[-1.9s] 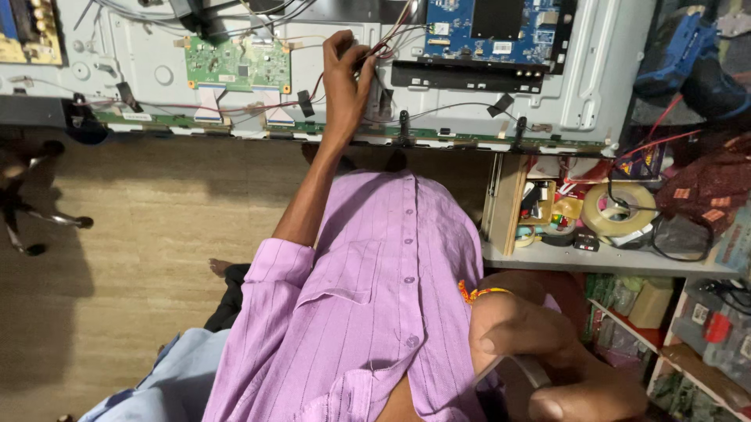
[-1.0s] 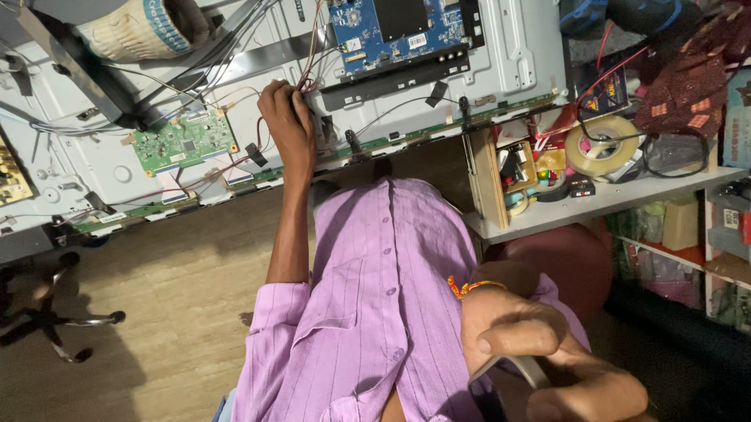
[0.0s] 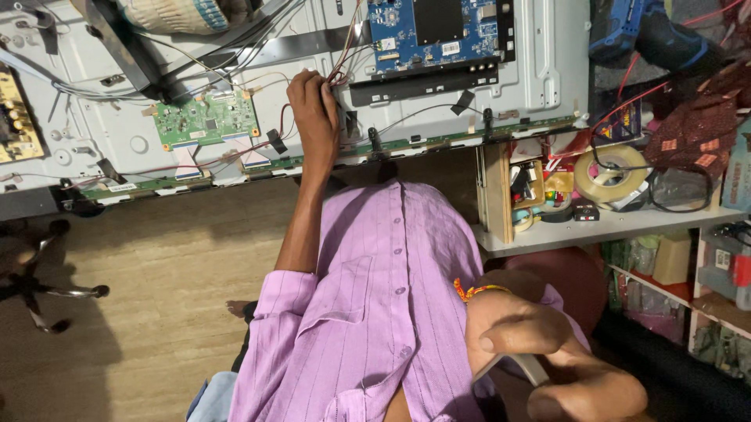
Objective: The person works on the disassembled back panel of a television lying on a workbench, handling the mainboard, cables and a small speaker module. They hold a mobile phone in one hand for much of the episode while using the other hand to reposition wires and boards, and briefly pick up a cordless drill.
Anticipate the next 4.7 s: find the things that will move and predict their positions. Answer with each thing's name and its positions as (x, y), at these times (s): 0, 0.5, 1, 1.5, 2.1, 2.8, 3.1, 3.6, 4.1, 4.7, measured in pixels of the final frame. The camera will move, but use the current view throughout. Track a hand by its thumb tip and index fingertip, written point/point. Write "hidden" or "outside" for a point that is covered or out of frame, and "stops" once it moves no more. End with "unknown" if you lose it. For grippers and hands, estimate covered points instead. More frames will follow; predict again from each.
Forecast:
mobile phone: (512, 382) (508, 379) (511, 376) (513, 374) (512, 373) (514, 365) (502, 334) (496, 344) (501, 380) (491, 396)
right hand: (530, 377)/(549, 398) (533, 357)/(546, 398) (535, 347)/(551, 376) (534, 335)/(546, 365) (535, 337)/(549, 365) (570, 370)/(560, 372) (535, 356)/(535, 339) (526, 366)/(524, 354) (540, 400)/(530, 379) (523, 409)/(503, 370)

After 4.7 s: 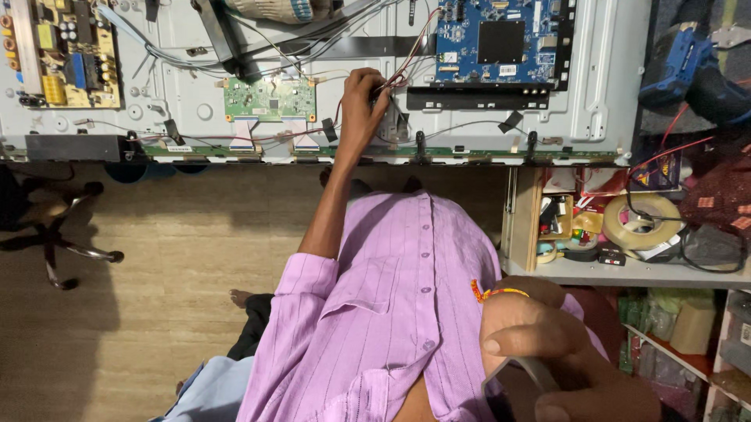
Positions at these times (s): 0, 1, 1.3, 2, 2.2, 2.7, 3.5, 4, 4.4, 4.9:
mobile phone: (519, 387) (522, 388) (522, 384) (522, 384) (522, 384) (528, 381) (528, 335) (522, 330) (523, 344) (523, 347)
right hand: (549, 407)/(535, 361) (550, 392)/(525, 361) (544, 377)/(547, 371) (546, 371)/(560, 385) (547, 362)/(559, 377) (563, 395)/(561, 382) (563, 359)/(566, 340) (543, 357)/(560, 345) (556, 375)/(563, 353) (548, 383)/(535, 369)

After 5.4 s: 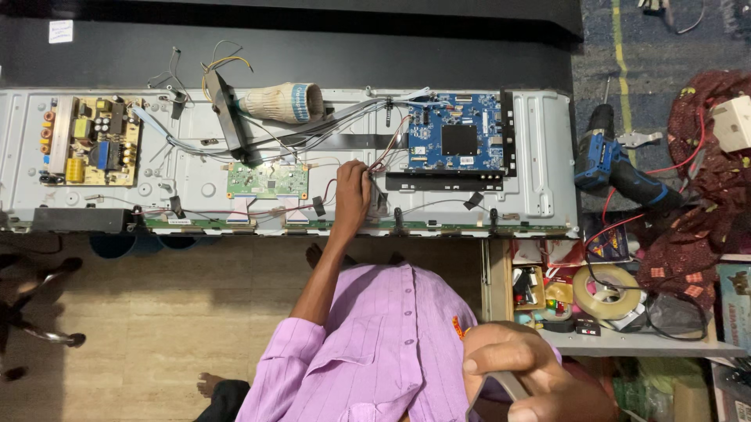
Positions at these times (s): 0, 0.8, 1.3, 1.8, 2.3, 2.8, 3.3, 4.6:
mobile phone: (496, 397) (506, 410) (510, 390) (509, 390) (512, 396) (515, 408) (514, 409) outside
red and black wire bundle: (374, 166) (360, 177) (352, 179) (352, 179) (377, 163) stops
left hand: (366, 175)/(366, 168) (420, 145)/(421, 136) (414, 118)/(405, 103) (428, 135)/(429, 125) (378, 174)/(371, 158) (377, 186)/(367, 164) (376, 187)/(366, 165) (372, 188)/(361, 166)
right hand: outside/(514, 414) outside (537, 420)/(543, 402) outside/(539, 406) outside/(549, 411) outside outside outside

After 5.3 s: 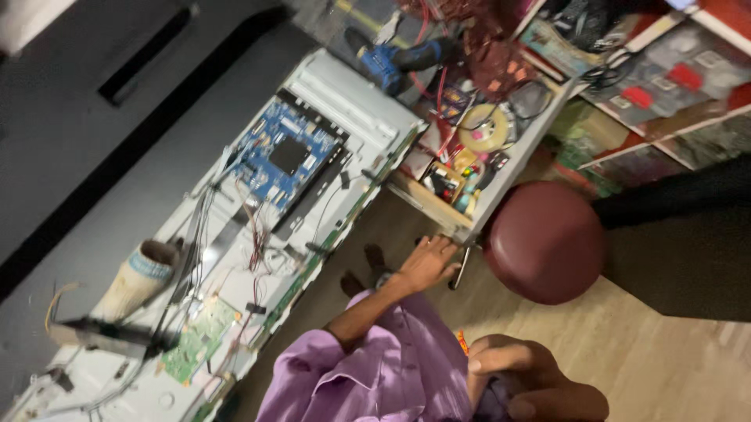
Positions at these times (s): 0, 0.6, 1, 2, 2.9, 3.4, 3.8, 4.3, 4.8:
mobile phone: (498, 396) (582, 382) (642, 309) (657, 283) (659, 281) (630, 264) (572, 251) (528, 253) (521, 246)
wooden drawer of tape and supplies: (479, 143) (482, 143) (486, 141) (460, 125) (450, 118) (456, 108) stops
left hand: (456, 267)/(456, 246) (462, 247)/(477, 225) (459, 257)/(469, 226) (423, 223)/(424, 197) (416, 228)/(404, 216) (405, 223)/(395, 214) (391, 195)/(381, 184) (370, 209)/(360, 200) (371, 223)/(365, 218)
right hand: (517, 418)/(517, 397) (606, 403)/(610, 383) (671, 326)/(672, 302) (709, 291)/(688, 279) (695, 292)/(693, 271) (666, 267)/(660, 245) (621, 255)/(603, 237) (565, 254)/(545, 237) (555, 232)/(550, 217)

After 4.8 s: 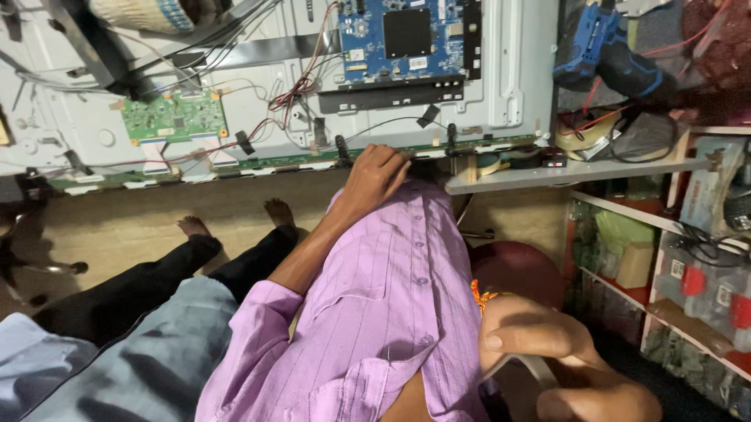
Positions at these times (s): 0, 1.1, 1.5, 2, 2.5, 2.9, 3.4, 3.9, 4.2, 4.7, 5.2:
mobile phone: (515, 384) (523, 362) (535, 369) (525, 368) (564, 392) (613, 350) (695, 312) outside outside outside outside
left hand: (406, 167)/(407, 157) (417, 150)/(418, 144) (421, 153)/(423, 145) (435, 159)/(437, 151) (433, 158)/(436, 150) (450, 146)/(453, 138) (502, 114)/(505, 105) (634, 118)/(637, 112) outside (508, 85)/(505, 67) (508, 118)/(500, 93)
right hand: (558, 416)/(570, 401) (550, 396)/(568, 372) (553, 403)/(573, 375) (551, 395)/(570, 382) (565, 405)/outside (620, 385)/(662, 367) (706, 340)/(740, 330) outside outside outside outside

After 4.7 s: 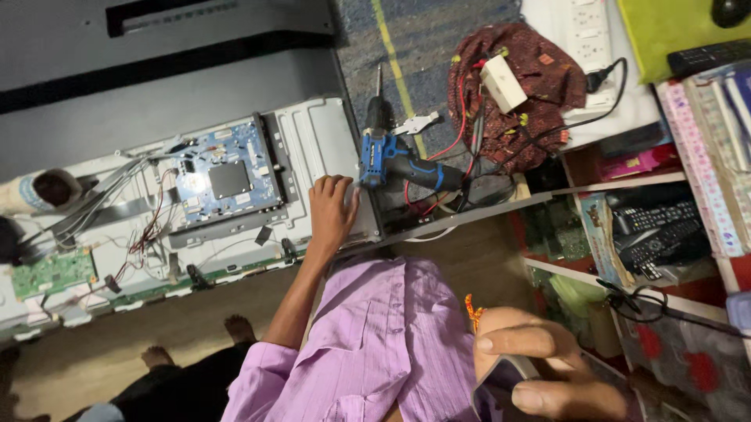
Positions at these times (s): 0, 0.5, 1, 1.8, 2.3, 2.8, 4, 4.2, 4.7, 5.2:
mobile phone: (503, 388) (501, 362) (499, 344) (472, 276) (475, 281) (484, 319) (445, 318) (444, 320) (449, 317) (454, 320)
left hand: (358, 192)/(351, 180) (374, 217)/(361, 198) (368, 211)/(356, 190) (359, 194)/(352, 181) (358, 189)/(351, 176) (366, 186)/(357, 177) (372, 182)/(362, 174) (370, 185)/(360, 176) stops
right hand: (525, 418)/(541, 385) (513, 380)/(515, 346) (530, 349)/(498, 321) (481, 297)/(495, 271) (489, 298)/(498, 273) (514, 316)/(458, 293) (470, 331)/(451, 297) (464, 328)/(451, 298) (484, 324)/(463, 298) (485, 332)/(464, 302)

